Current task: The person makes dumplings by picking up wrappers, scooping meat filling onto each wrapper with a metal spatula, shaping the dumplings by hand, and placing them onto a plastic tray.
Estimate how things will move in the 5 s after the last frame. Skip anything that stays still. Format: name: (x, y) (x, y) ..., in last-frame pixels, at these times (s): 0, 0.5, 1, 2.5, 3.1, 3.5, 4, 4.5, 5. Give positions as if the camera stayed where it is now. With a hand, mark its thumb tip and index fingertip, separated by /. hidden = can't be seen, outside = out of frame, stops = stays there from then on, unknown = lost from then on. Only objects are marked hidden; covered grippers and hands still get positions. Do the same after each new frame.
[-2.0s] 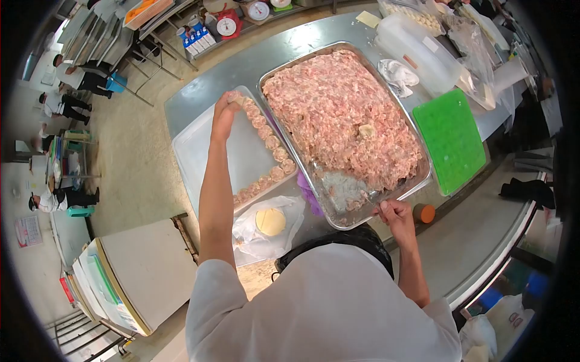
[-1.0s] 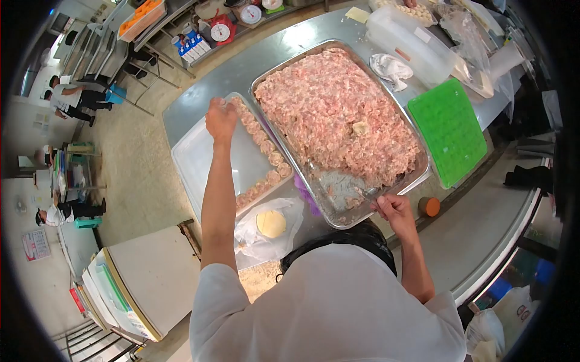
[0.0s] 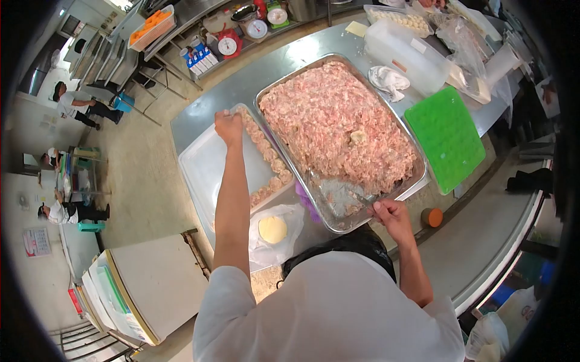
metal spatula: (362, 201) (362, 202) (342, 213) (357, 197) (396, 163) (392, 176) (347, 210) (393, 148) (388, 150)
dumpling wrapper with meat filling: hidden (273, 231) (274, 230) (345, 184) (316, 207) (321, 204) (322, 201) (313, 211) (309, 210)
left hand: (235, 112)/(226, 113) (222, 119)/(221, 119) (267, 233)/(262, 232) (323, 172)/(335, 160) (292, 193)/(308, 185) (295, 192)/(314, 182) (298, 190)/(313, 183) (293, 195)/(304, 185) (286, 197)/(302, 189)
right hand: (375, 202)/(371, 214) (373, 210)/(371, 206) (356, 228)/(349, 226) (380, 216)/(374, 205) (416, 178)/(410, 172) (412, 190)/(406, 196) (373, 224)/(367, 210) (416, 166)/(408, 159) (411, 168)/(404, 162)

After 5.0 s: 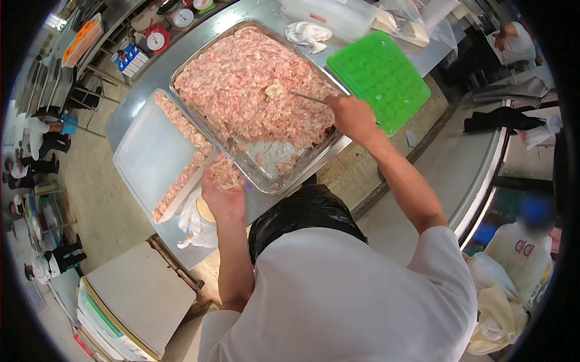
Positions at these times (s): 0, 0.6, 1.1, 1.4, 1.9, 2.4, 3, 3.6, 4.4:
metal spatula: (309, 98) (304, 133) (261, 162) (280, 172) (287, 166) (270, 185) (312, 124) (323, 117) (329, 111)
dumpling wrapper with meat filling: (226, 174) (233, 158) (239, 156) (254, 184) (251, 200) (255, 195) (248, 198) (254, 196) (251, 194)
left hand: (205, 167)/(220, 155) (207, 154)/(224, 142) (216, 150)/(228, 144) (264, 191)/(261, 175) (276, 207)/(268, 188) (281, 201)/(263, 181) (273, 195)/(264, 198) (278, 196)/(269, 197) (274, 192)/(265, 194)
right hand: (340, 111)/(331, 107) (329, 141)/(322, 143) (295, 172)/(283, 163) (305, 161)/(308, 157) (303, 164)/(309, 157) (292, 169)/(306, 168) (336, 128)/(340, 125) (347, 118)/(350, 120) (354, 118)/(354, 120)

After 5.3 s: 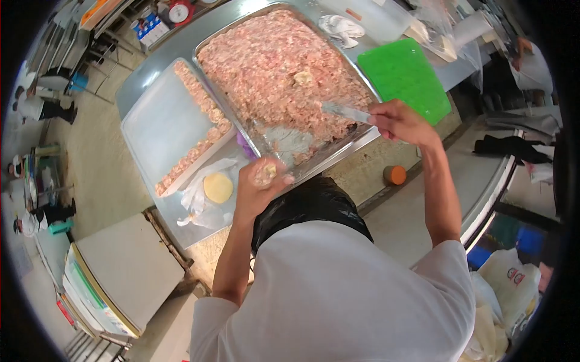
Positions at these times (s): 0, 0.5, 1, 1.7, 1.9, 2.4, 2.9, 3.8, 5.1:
metal spatula: (346, 112) (297, 168) (294, 171) (295, 172) (300, 170) (299, 165) (295, 154) (304, 174) (302, 162)
dumpling wrapper with meat filling: (265, 173) (274, 176) (273, 179) (273, 179) (271, 179) (262, 177) (250, 164) (202, 124) (204, 125)
left hand: (292, 179)/(282, 167) (300, 179)/(289, 171) (295, 183)/(285, 179) (299, 183)/(288, 176) (294, 182)/(283, 178) (291, 181)/(278, 166) (266, 175)/(264, 151) (195, 133)/(198, 120) (183, 129)/(180, 121)
right hand: (371, 120)/(375, 129) (329, 158)/(340, 157) (325, 159)/(336, 159) (323, 159)/(332, 159) (329, 157)/(336, 157) (325, 155)/(337, 158) (321, 145)/(337, 153) (325, 173)/(328, 186) (322, 178)/(319, 172)

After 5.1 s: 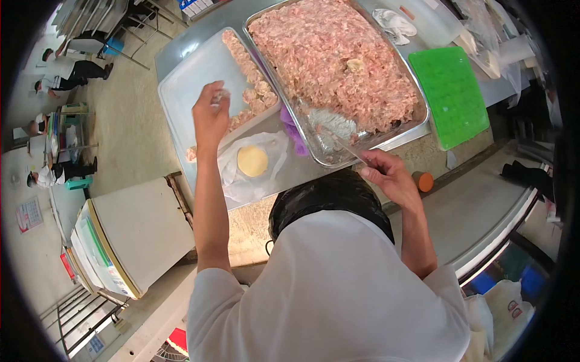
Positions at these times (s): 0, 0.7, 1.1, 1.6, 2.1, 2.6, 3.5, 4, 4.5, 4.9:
metal spatula: (346, 148) (280, 165) (286, 173) (391, 127) (349, 142) (353, 136) (358, 117) (348, 142) (318, 137) (357, 136)
dumpling wrapper with meat filling: (252, 160) (249, 158) (221, 163) (246, 159) (251, 166) (250, 161) (255, 157) (258, 160) (304, 134) (276, 142)
left hand: (227, 96)/(225, 87) (253, 167)/(252, 161) (218, 164)/(212, 159) (237, 152)/(236, 140) (252, 170)/(244, 162) (246, 154)/(245, 145) (248, 155)/(248, 144) (250, 160)/(252, 144) (283, 129)/(296, 114) (255, 131)/(272, 123)
right hand: (363, 167)/(360, 161) (298, 179)/(300, 184) (322, 186)/(310, 175) (416, 136)/(408, 133) (375, 146)/(372, 146) (386, 135)/(372, 130) (391, 119)/(382, 119) (371, 138)/(374, 138) (354, 154)/(347, 143) (391, 132)/(384, 133)

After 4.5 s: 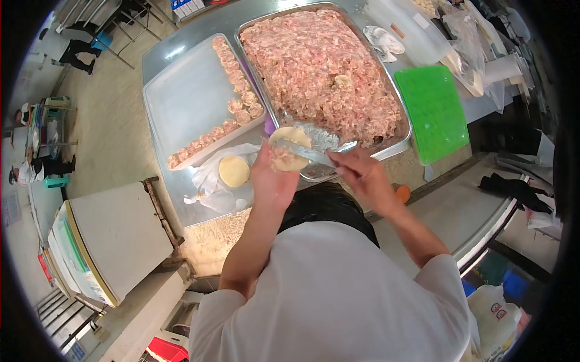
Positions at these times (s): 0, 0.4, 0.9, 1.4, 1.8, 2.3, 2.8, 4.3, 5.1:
metal spatula: (304, 152) (341, 151) (332, 158) (304, 156) (335, 158) (331, 169) (297, 163) (313, 178) (318, 177)
dumpling wrapper with meat filling: (290, 148) (260, 155) (256, 167) (269, 149) (247, 159) (249, 173) (269, 157) (291, 187) (287, 183)
left hand: (270, 142)/(283, 128) (241, 143)/(258, 135) (232, 157)/(256, 147) (247, 137)/(266, 128) (225, 148)/(244, 139) (225, 165)/(244, 155) (244, 147)/(263, 141) (314, 198)/(309, 186) (312, 192)/(305, 182)
right hand: (339, 169)/(332, 159) (374, 148)/(368, 149) (361, 163)/(358, 164) (339, 175)/(331, 159) (369, 161)/(364, 160) (358, 170)/(365, 168) (331, 176)/(321, 165) (345, 170)/(356, 172) (348, 167)/(357, 169)

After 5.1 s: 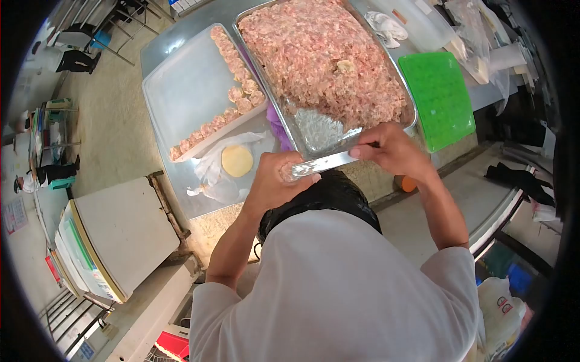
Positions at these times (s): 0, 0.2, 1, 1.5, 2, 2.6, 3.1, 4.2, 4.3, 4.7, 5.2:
metal spatula: (323, 164) (319, 163) (328, 164) (323, 151) (326, 157) (321, 172) (315, 167) (389, 118) (391, 122) (396, 98) (373, 122)
dumpling wrapper with meat filling: (290, 171) (296, 170) (291, 172) (285, 165) (211, 112) (220, 103) (225, 102) stops
round yellow dumpling wrapper: hidden hidden hidden hidden (236, 161) (236, 161) (238, 159) (222, 159) (225, 157) (248, 158) (269, 145)
left hand: (316, 179)/(308, 170) (320, 177)/(313, 166) (314, 176)/(308, 170) (307, 178)/(298, 158) (216, 121)/(211, 100) (218, 106)/(221, 94) (243, 163)/(241, 160) (224, 156)/(219, 148) (223, 158)/(218, 145) (249, 151)/(244, 143) (257, 124)/(265, 119)
right hand: (353, 153)/(363, 155) (355, 153)/(365, 155) (356, 152)/(365, 153) (352, 142)/(365, 151) (352, 153)/(361, 165) (347, 170)/(354, 181) (343, 181)/(344, 179) (418, 137)/(413, 134) (418, 138)/(413, 136) (414, 116)/(406, 108) (385, 132)/(380, 132)

